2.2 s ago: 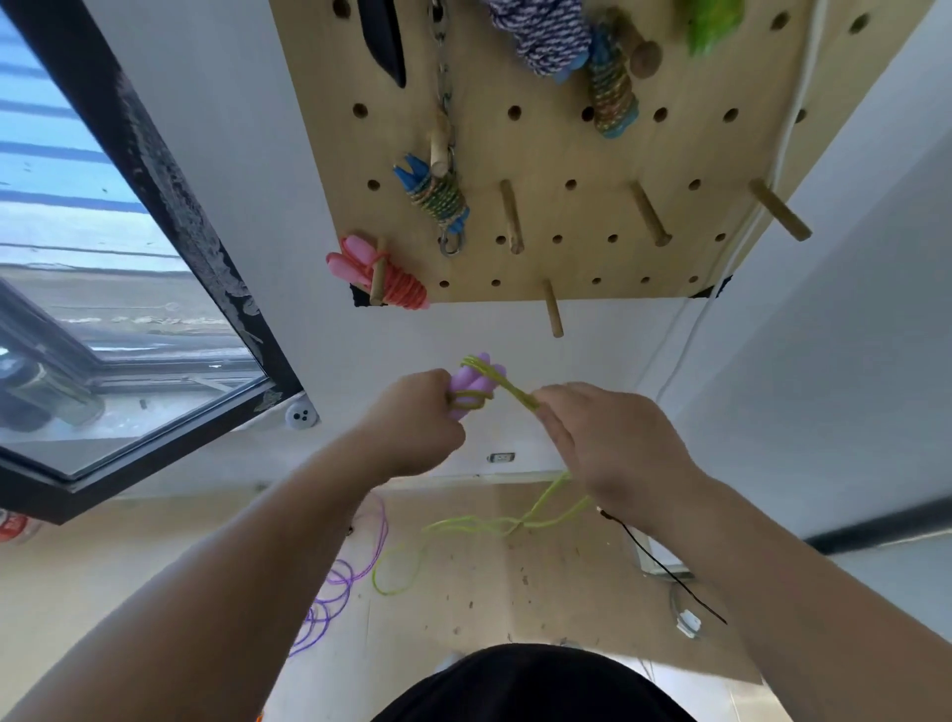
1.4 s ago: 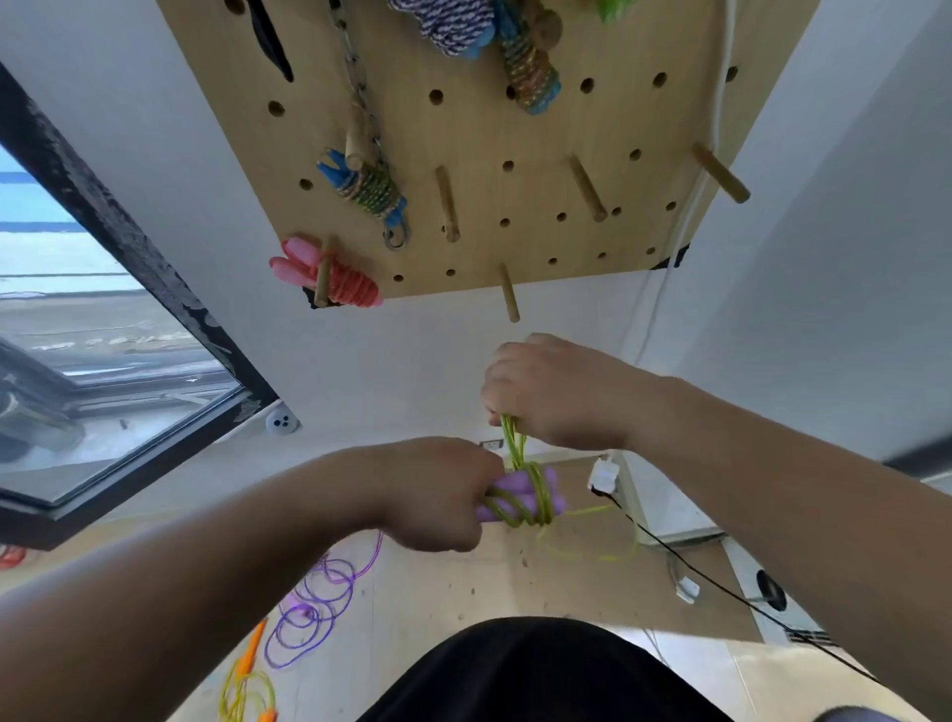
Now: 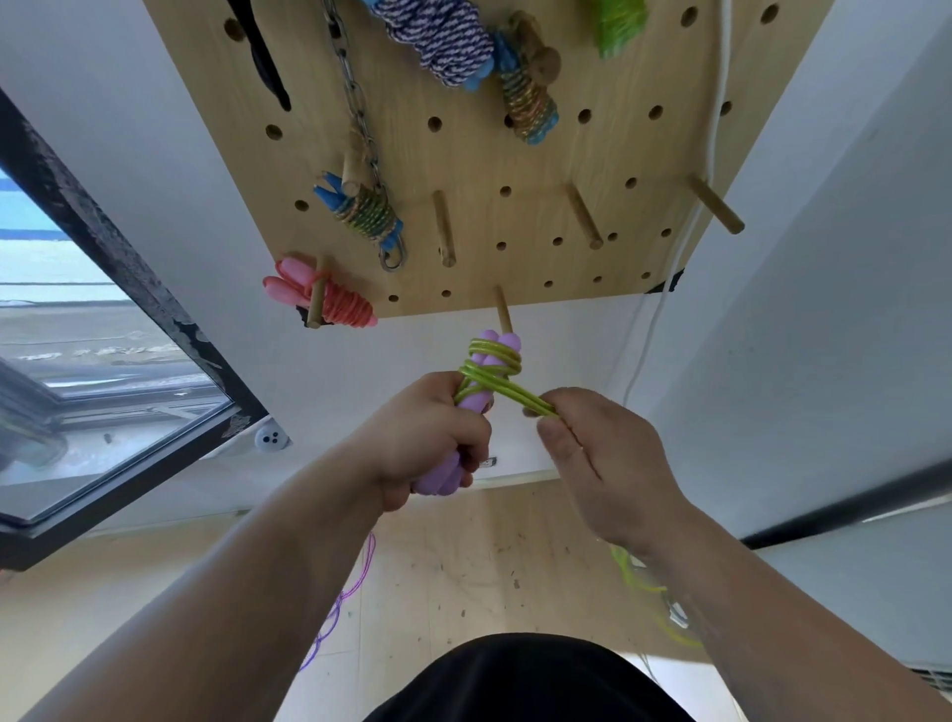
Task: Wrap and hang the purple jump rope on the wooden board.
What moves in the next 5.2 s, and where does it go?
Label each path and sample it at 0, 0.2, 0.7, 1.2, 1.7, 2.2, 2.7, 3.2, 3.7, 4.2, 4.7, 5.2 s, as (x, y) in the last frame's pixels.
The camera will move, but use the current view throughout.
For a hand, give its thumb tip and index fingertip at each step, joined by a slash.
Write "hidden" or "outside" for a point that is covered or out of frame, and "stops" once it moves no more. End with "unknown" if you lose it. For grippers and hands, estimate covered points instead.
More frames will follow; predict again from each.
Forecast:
purple-handled jump rope with green cord: (476, 390) (478, 386) (532, 453) (520, 494) (524, 408) (555, 423) (564, 409) (566, 380) (671, 391) (768, 444) (744, 405) (748, 390)
left hand: (479, 452)/(474, 424) (461, 455)/(453, 431) (487, 514)/(487, 482) (470, 489)/(484, 484) (502, 465)/(495, 438) (562, 483)/(563, 463) (560, 460)/(527, 403) (535, 438)/(528, 403) (672, 480)/(644, 437) (772, 482)/(798, 500) (700, 454)/(716, 406) (743, 440)/(690, 416)
right hand: (543, 410)/(532, 419) (568, 398)/(573, 429) (541, 453)/(543, 469) (514, 446)/(538, 456) (543, 454)/(522, 415) (554, 402)/(572, 366) (584, 362)/(582, 418) (607, 377)/(582, 389) (715, 402)/(668, 386) (835, 434)/(733, 429) (772, 392)/(781, 436) (765, 420)/(746, 409)

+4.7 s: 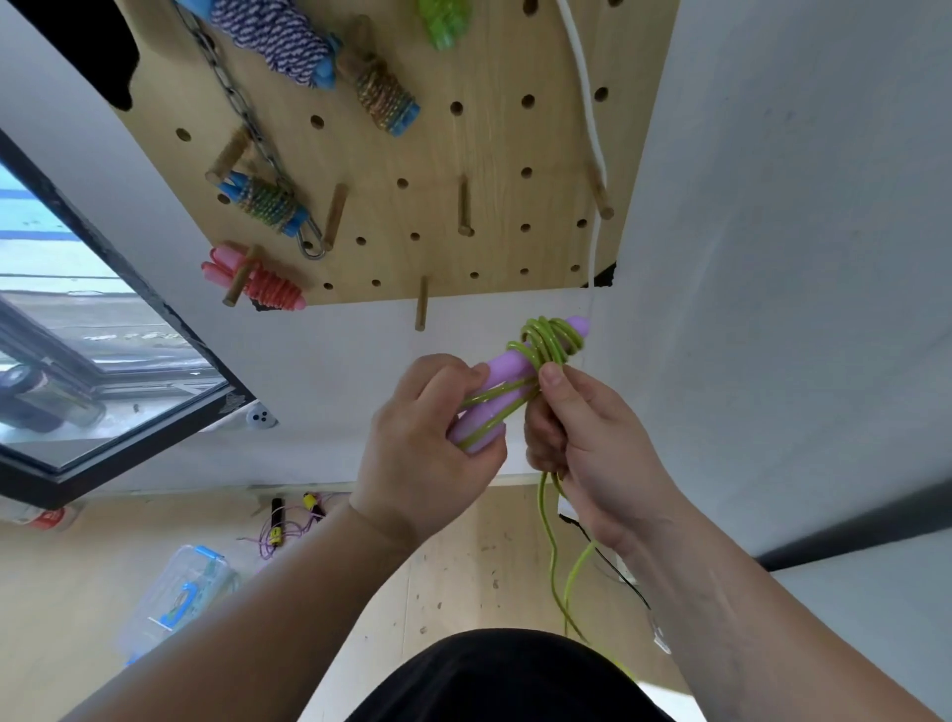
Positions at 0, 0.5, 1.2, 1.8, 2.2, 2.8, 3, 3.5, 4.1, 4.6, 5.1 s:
purple-handled jump rope with green cord: (515, 377) (520, 362) (528, 488) (503, 386) (507, 359) (556, 519) (526, 487) (522, 441) (527, 413) (531, 416) (535, 360)
left hand: (489, 426)/(477, 375) (495, 408)/(477, 388) (497, 507)/(489, 473) (503, 398)/(474, 403) (482, 373)/(492, 384) (529, 525)/(505, 505) (509, 490)/(482, 479) (511, 443)/(483, 445) (512, 416)/(484, 418) (517, 420)/(490, 429) (497, 361)/(519, 383)
right hand: (542, 365)/(535, 408) (539, 394)/(511, 380) (518, 439)/(525, 445) (527, 408)/(501, 385) (540, 417)/(531, 408) (551, 441)/(571, 451) (514, 430)/(535, 434) (543, 418)/(550, 426) (569, 397)/(559, 394) (571, 433)/(566, 430) (592, 391)/(565, 423)

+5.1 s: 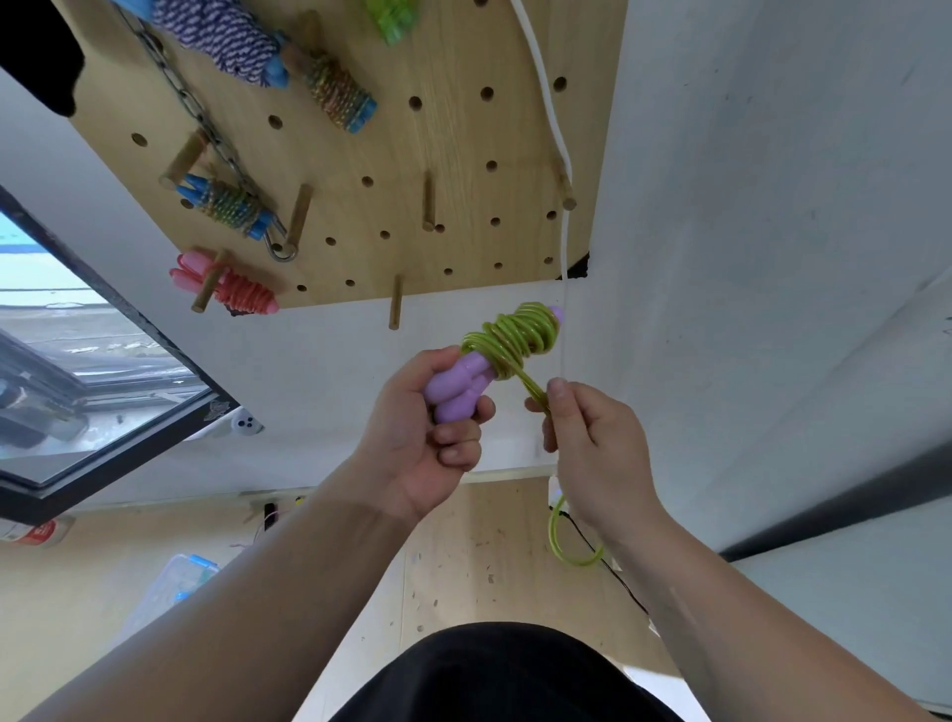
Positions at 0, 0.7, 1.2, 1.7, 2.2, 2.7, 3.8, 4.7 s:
purple-handled jump rope with green cord: (497, 353) (510, 372) (514, 329) (517, 331) (504, 372) (506, 323) (487, 446) (479, 404)
left hand: (459, 356)/(482, 377) (466, 370)/(497, 423) (495, 379)/(455, 315) (499, 355)/(456, 314) (474, 344)/(444, 378) (460, 311)/(494, 375) (492, 342)/(462, 392) (495, 419)/(495, 335)
right hand: (553, 382)/(529, 415) (520, 408)/(514, 414) (521, 356)/(521, 390) (516, 368)/(516, 393) (548, 446)/(533, 387) (527, 392)/(521, 427) (489, 408)/(496, 417) (520, 408)/(507, 404)

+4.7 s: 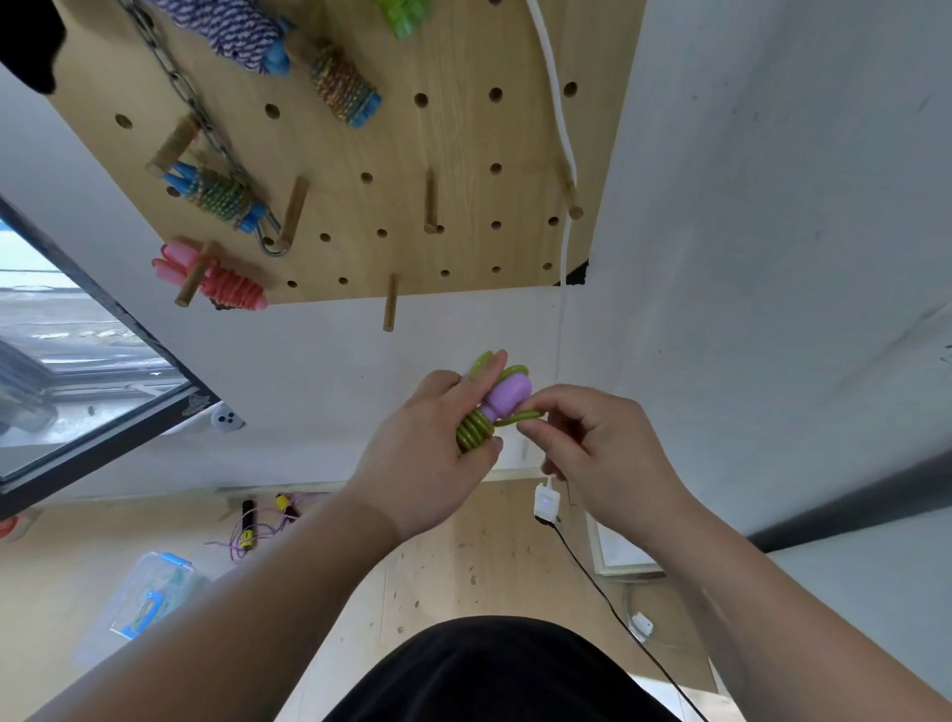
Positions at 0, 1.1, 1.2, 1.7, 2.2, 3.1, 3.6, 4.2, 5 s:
purple-handled jump rope with green cord: (482, 417) (476, 403) (478, 415) (478, 425) (481, 404) (480, 425) (477, 429) (415, 382) (266, 339)
left hand: (496, 432)/(499, 346) (484, 397)/(426, 312) (490, 413)/(443, 341) (506, 439)/(485, 392) (507, 413)/(491, 394) (470, 374)/(481, 405) (464, 367)/(479, 363) (409, 319)/(423, 330) (247, 288)/(260, 296)
right hand: (524, 423)/(511, 419) (523, 396)/(499, 387) (526, 400)/(500, 394) (527, 412)/(516, 409) (520, 392)/(515, 401) (495, 412)/(488, 411) (483, 448)/(468, 413) (437, 354)/(440, 357) (265, 291)/(247, 290)

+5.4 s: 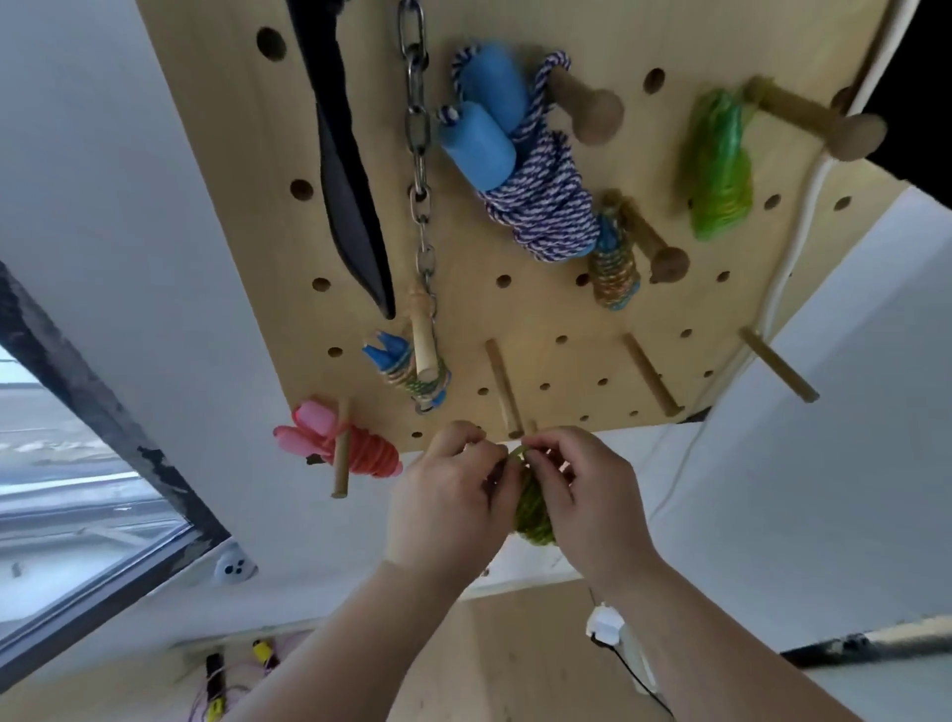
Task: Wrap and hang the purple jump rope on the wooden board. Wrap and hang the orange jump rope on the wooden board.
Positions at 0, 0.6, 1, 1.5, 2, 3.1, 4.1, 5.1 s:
purple-handled jump rope with green cord: (530, 503) (523, 462) (527, 457) (509, 428) (490, 401) hidden hidden hidden
left hand: (508, 455)/(499, 468) (493, 421)/(486, 423) (496, 430)/(495, 417) (491, 409)/(486, 400) (479, 471)/(484, 390) outside outside outside
right hand: (534, 449)/(522, 448) (530, 417)/(515, 406) (522, 405)/(509, 396) (533, 410)/(512, 397) (518, 426)/(500, 374) outside outside outside

